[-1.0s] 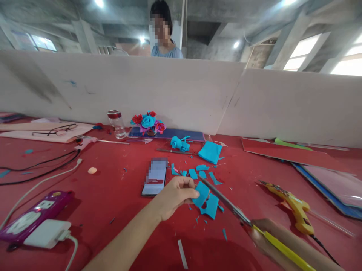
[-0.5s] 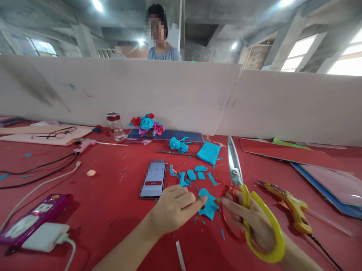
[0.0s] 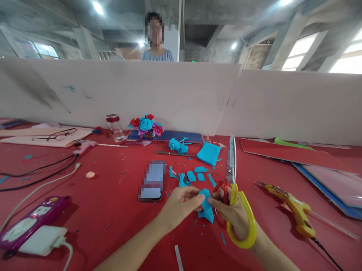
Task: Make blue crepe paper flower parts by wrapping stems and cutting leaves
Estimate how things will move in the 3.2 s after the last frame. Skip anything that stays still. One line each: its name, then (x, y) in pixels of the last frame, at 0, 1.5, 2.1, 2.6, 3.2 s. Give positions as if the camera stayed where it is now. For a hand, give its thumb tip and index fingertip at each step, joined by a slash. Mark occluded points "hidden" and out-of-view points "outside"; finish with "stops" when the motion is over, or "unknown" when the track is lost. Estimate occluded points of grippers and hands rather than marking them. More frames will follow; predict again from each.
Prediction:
left hand: (203, 196)/(206, 196) (147, 174)/(155, 168) (150, 173)/(159, 168) (210, 205)/(204, 212) (206, 200)/(201, 204)

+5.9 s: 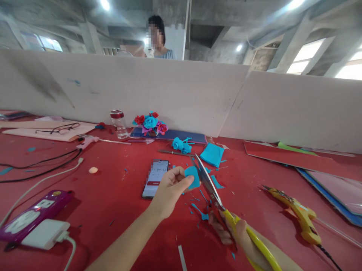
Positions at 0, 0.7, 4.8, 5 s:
yellow and red handled scissors: (221, 209) (243, 200) hidden (231, 193)
small blue crepe paper piece: (192, 178) (212, 209) (191, 175) (196, 180)
left hand: (193, 176)/(187, 180) (217, 216)/(209, 215) (192, 171)/(189, 177) (197, 177)/(191, 182)
right hand: (232, 210)/(209, 221) (216, 204)/(223, 202) unknown

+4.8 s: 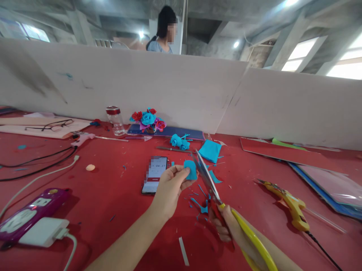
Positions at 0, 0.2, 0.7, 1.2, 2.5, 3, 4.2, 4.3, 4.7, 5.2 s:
yellow and red handled scissors: hidden (229, 186) (228, 183) (234, 181) (256, 175) stops
small blue crepe paper piece: (191, 170) (196, 175) (202, 184) (205, 189) (188, 169) (193, 169) (189, 158) stops
left hand: (192, 167)/(189, 172) (197, 172)/(191, 177) (202, 182)/(195, 185) (204, 188)/(200, 189) (186, 166)/(185, 168) (191, 169)/(189, 168) (190, 164)/(190, 159) (196, 177)/(196, 170) (193, 172)/(195, 178) (193, 172)/(193, 178)

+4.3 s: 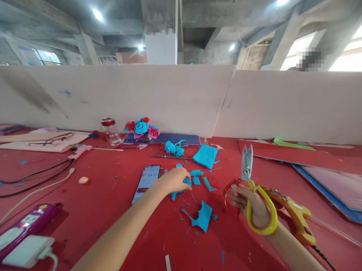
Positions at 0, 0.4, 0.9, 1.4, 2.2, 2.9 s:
left hand: (189, 185)/(190, 178) (186, 181)/(188, 187) (186, 181)/(187, 187) (187, 181)/(188, 186) (183, 171)/(184, 176) (211, 227)/(205, 204)

